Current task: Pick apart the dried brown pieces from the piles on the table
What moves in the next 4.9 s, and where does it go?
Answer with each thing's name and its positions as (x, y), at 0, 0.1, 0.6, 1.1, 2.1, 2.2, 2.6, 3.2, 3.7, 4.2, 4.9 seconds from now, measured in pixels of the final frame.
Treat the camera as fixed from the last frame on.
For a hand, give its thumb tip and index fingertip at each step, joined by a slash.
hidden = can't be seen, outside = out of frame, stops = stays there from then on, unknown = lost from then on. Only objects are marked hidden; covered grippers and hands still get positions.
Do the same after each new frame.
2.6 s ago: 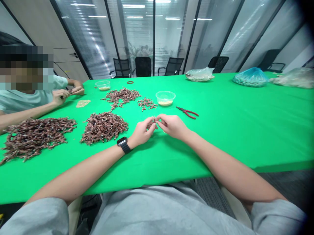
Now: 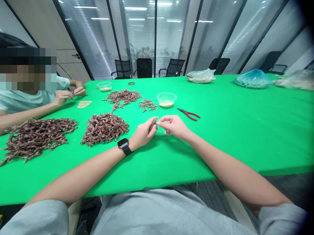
left hand: (157, 127)/(158, 119) (156, 126)/(158, 119) (158, 129)/(160, 121) (156, 127)/(158, 117) (156, 125)/(158, 123) (157, 125)/(158, 124) (158, 127)/(158, 126) (158, 129)/(160, 125) (159, 127)/(154, 129) (159, 128)/(153, 133) (157, 122)/(155, 126)
right hand: (157, 124)/(158, 126) (157, 124)/(157, 124) (158, 127)/(158, 127) (157, 123)/(159, 125) (156, 123)/(157, 123) (157, 124)/(156, 123) (157, 125)/(157, 124) (158, 126)/(163, 130) (165, 124)/(164, 123) (163, 131)/(165, 131) (160, 124)/(161, 127)

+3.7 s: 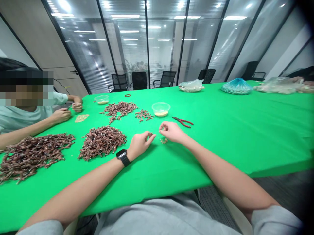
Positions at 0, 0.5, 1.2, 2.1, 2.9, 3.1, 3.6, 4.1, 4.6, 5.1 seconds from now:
right hand: (160, 133)/(160, 132) (160, 140)/(161, 139) (156, 133)/(157, 136) (156, 130)/(157, 133) (154, 134)/(154, 136) (154, 134)/(154, 136) (152, 135)/(156, 139) (152, 133)/(153, 135) (153, 134)/(153, 136) (151, 134)/(155, 136)

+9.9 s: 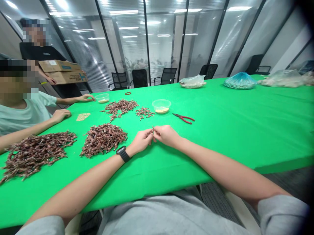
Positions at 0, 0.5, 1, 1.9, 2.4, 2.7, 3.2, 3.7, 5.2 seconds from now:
left hand: (155, 134)/(156, 139) (154, 132)/(155, 139) (156, 134)/(158, 136) (155, 133)/(158, 130) (156, 134)/(159, 135) stops

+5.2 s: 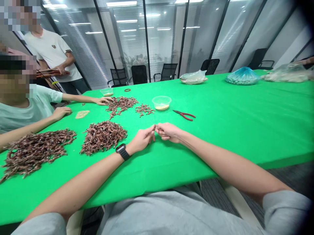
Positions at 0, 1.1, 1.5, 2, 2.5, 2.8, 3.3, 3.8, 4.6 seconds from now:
left hand: (156, 132)/(159, 131) (156, 130)/(159, 132) (156, 132)/(159, 133) (156, 132)/(159, 135) (153, 127)/(154, 128) (152, 126)/(151, 132) (155, 131)/(151, 136) (156, 133)/(152, 138) (153, 128)/(152, 136)
right hand: (155, 128)/(158, 131) (155, 130)/(158, 134) (156, 129)/(157, 135) (156, 128)/(159, 131) (156, 127)/(157, 132) (154, 126)/(154, 133) (152, 128)/(152, 136) (153, 130)/(155, 137) (154, 128)/(156, 134)

